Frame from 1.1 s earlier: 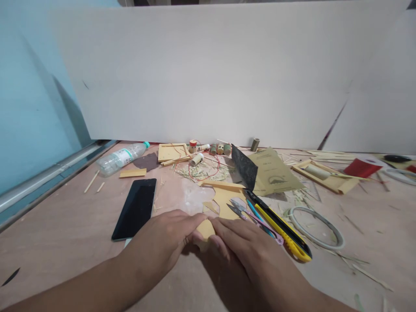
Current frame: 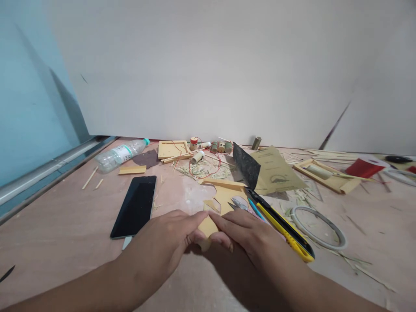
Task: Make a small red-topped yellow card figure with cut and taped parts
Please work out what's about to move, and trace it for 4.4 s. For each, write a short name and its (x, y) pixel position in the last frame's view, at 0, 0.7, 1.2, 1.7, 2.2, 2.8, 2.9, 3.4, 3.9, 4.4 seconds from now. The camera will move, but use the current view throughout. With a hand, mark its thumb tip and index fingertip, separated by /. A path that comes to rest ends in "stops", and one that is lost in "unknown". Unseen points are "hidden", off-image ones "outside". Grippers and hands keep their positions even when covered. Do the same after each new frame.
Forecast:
left hand: (196, 229)/(212, 224) (196, 232)/(206, 241) (196, 233)/(208, 240) (196, 235)/(209, 232) (196, 225)/(205, 212) (196, 231)/(215, 219) (197, 231)/(217, 219) (193, 233)/(205, 215) (196, 232)/(201, 215) (192, 233)/(199, 212)
right hand: (217, 232)/(212, 249) (215, 245)/(204, 248) (212, 237)/(205, 251) (210, 235)/(212, 258) (212, 236)/(211, 251) (214, 234)/(205, 213) (214, 237)/(203, 217) (215, 248)/(200, 241) (215, 245)/(207, 239) (213, 245)/(207, 240)

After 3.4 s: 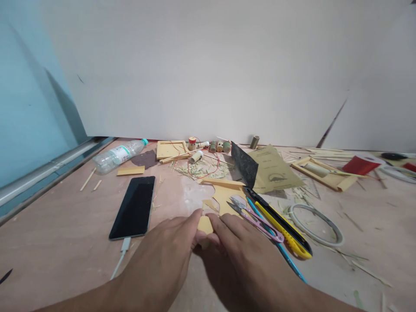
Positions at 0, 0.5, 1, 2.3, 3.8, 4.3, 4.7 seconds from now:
left hand: (191, 233)/(203, 215) (194, 232)/(199, 215) (190, 233)/(197, 212) (195, 232)/(209, 211) (182, 243)/(210, 208) (190, 240)/(211, 210) (199, 232)/(207, 209)
right hand: (214, 247)/(198, 241) (213, 244)/(205, 239) (211, 245)/(206, 239) (211, 245)/(205, 243) (218, 252)/(201, 223) (210, 235)/(197, 232) (210, 228)/(202, 240)

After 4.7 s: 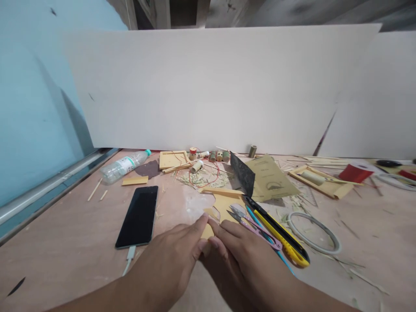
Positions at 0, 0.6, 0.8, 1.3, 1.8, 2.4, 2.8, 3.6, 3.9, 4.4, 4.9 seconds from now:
left hand: (201, 239)/(209, 217) (203, 237)/(210, 217) (203, 237)/(210, 216) (210, 234)/(220, 239) (209, 231)/(225, 240) (209, 233)/(219, 241) (207, 234)/(211, 212) (204, 238)/(209, 219) (204, 237)/(207, 218) (203, 240)/(211, 218) (207, 241)/(208, 216)
right hand: (212, 236)/(204, 248) (215, 231)/(205, 233) (214, 232)/(208, 231) (209, 232)/(204, 244) (211, 233)/(206, 246) (206, 236)/(206, 252) (207, 236)/(208, 252) (212, 255)/(201, 237) (212, 238)/(205, 241) (215, 255)/(203, 232) (210, 259)/(209, 246)

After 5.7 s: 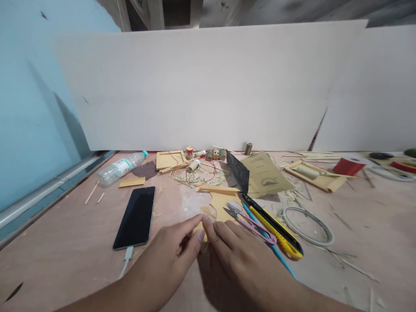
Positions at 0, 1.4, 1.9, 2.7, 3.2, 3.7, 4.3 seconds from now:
small pale tube figure with yellow card disc top: (203, 237) (202, 239) (203, 242) (203, 240) (212, 254) (209, 245) (209, 237)
left hand: (208, 229)/(213, 215) (196, 226)/(205, 208) (199, 237)/(208, 245) (198, 239)/(208, 244) (203, 228)/(205, 233) (194, 236)/(207, 241) (200, 243)/(211, 250)
right hand: (208, 255)/(203, 243) (212, 254)/(200, 229) (213, 248)/(198, 236) (202, 252)/(200, 243) (206, 246)/(205, 253) (206, 256)/(206, 243) (210, 251)/(207, 241)

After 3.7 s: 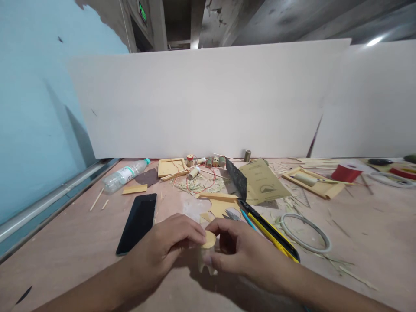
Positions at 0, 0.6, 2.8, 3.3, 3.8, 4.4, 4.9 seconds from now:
red tape roll: (402, 173) (402, 173) hidden (276, 152) (245, 232) (227, 236) (226, 241)
left hand: (194, 242)/(206, 246) (199, 249)/(209, 255) (206, 254)/(224, 244) (205, 245)/(218, 232) (203, 248)/(214, 249) (214, 271)/(216, 232) (201, 251)/(210, 248)

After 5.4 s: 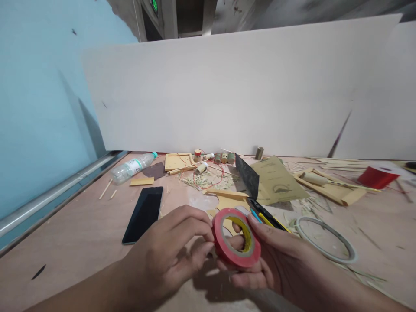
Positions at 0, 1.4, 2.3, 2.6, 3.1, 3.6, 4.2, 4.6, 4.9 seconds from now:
red tape roll: (236, 238) (267, 288) outside outside (264, 276) (274, 267) (264, 269) (257, 258) (250, 258)
left hand: (207, 243)/(216, 244) (232, 294)/(232, 288) (219, 284)/(223, 303) (215, 271)/(224, 290) (210, 268)/(219, 263) (198, 238)/(211, 243) (210, 237)/(222, 241) (211, 242)/(221, 244) (213, 242)/(221, 245)
right hand: (239, 215)/(216, 228) (241, 237)/(276, 280) (251, 285)/(284, 305) outside (242, 272)/(243, 291) (249, 264)/(252, 277) (242, 263)/(234, 277) (232, 250)/(231, 265) (228, 247)/(228, 265)

